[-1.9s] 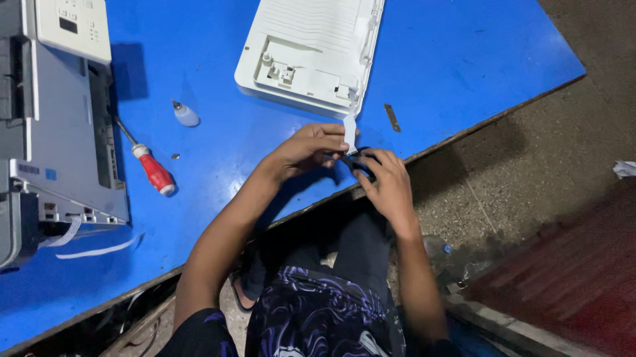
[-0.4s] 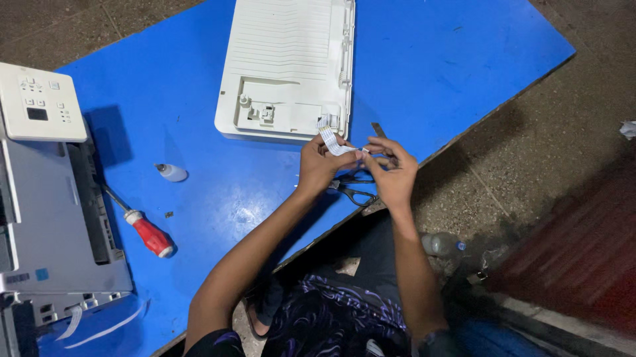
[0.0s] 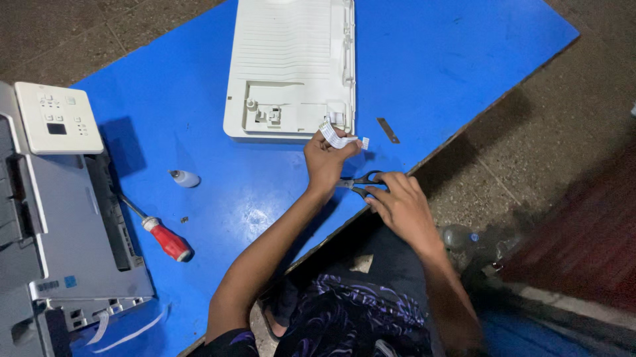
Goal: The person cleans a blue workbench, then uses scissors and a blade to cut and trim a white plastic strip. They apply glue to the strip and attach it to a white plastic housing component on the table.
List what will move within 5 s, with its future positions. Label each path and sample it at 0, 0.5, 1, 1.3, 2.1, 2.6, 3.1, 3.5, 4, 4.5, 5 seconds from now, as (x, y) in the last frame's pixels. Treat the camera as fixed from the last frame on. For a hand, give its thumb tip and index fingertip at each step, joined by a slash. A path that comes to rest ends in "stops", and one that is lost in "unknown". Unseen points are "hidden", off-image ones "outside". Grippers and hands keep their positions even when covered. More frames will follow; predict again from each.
black-handled scissors: (356, 184) (382, 200) (375, 186) (375, 177) stops
white flat ribbon strip: (334, 139) (339, 141) (336, 143) (340, 145) (343, 144) stops
left hand: (357, 143)/(345, 134) (364, 147)/(351, 134) (366, 145)/(346, 139) (370, 147)/(354, 143) (371, 150)/(353, 142) stops
right hand: (368, 203)/(368, 187) (385, 227)/(383, 197) (362, 209)/(365, 184) (363, 192)/(364, 174) (368, 186)/(366, 171) (368, 187)/(365, 172) (367, 187)/(367, 172) (365, 188)/(367, 172) (363, 190)/(367, 173) stops

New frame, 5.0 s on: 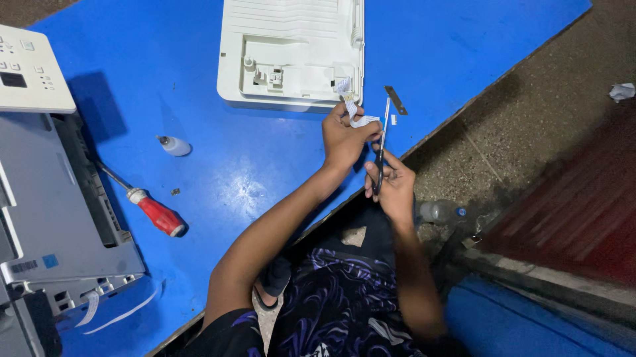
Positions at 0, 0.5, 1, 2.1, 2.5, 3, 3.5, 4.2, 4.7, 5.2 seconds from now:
black-handled scissors: (382, 150) (410, 135) (400, 125) (401, 102) (402, 102) (402, 102) (402, 102) (418, 73) (426, 80) (426, 80)
white flat ribbon strip: (353, 111) (349, 104) (342, 122) (339, 121) (346, 125) (350, 116) (334, 112) (339, 111) stops
dark metal cutter blade: (396, 100) (396, 100) (396, 100) (396, 100) (396, 100) (396, 100) (396, 100) (398, 90) (416, 137) (432, 124)
left hand: (378, 123)/(363, 111) (373, 118)/(361, 101) (364, 128)/(352, 119) (343, 138)/(341, 127) (342, 144)/(330, 130) (337, 146)/(340, 130) (325, 123)/(321, 114) (328, 127)/(325, 119) stops
right hand: (367, 165)/(372, 147) (402, 151)/(415, 141) (408, 142)/(412, 126) (414, 115)/(416, 104) (353, 156)/(353, 143) (319, 174)/(319, 165) (411, 157)/(413, 148) (397, 119)/(408, 87) (421, 151)/(421, 137) (437, 131)/(443, 126)

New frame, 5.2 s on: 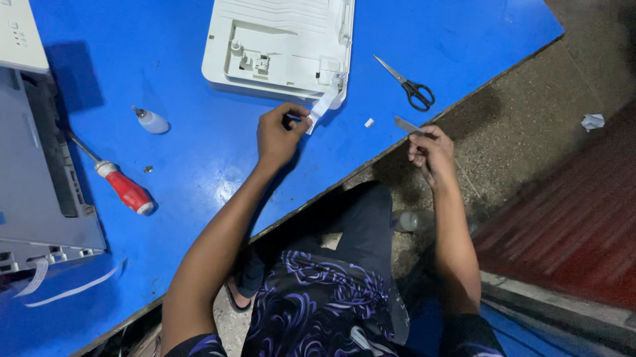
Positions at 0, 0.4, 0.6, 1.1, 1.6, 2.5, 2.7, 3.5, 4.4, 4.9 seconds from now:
dark metal cutter blade: (409, 127) (411, 129) (408, 135) (424, 126) (406, 148) (361, 156) (347, 145) (328, 138) stops
left hand: (309, 122)/(306, 114) (309, 123)/(306, 116) (309, 122)/(306, 114) (308, 122)/(306, 116) (311, 126)/(309, 117) (319, 141)/(318, 131) (321, 140)/(315, 134) stops
right hand: (415, 136)/(421, 132) (417, 129)/(425, 128) (416, 136)/(433, 131) (428, 131)/(447, 135) (402, 158)/(411, 169) (368, 164)/(369, 152) (356, 150)/(354, 141) (339, 146)/(332, 136) stops

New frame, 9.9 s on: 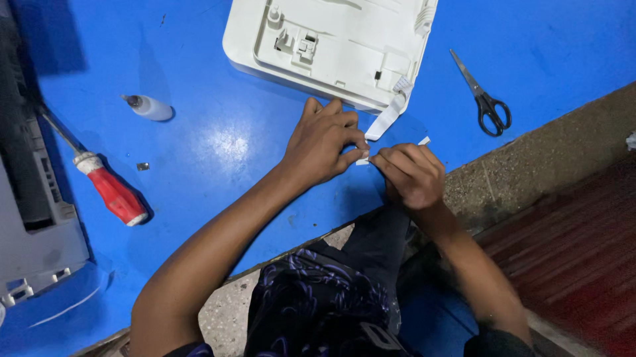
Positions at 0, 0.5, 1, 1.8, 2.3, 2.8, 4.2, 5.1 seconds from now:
dark metal cutter blade: (371, 160) (369, 159) (372, 163) (371, 167) (372, 160) (372, 162) (374, 166) (374, 173)
right hand: (382, 168)/(376, 158) (380, 168)/(377, 159) (379, 174)/(375, 162) (381, 180)/(375, 164) (384, 176)/(377, 160) (385, 174)/(378, 160) (384, 184)/(377, 165) (386, 185)/(377, 170)

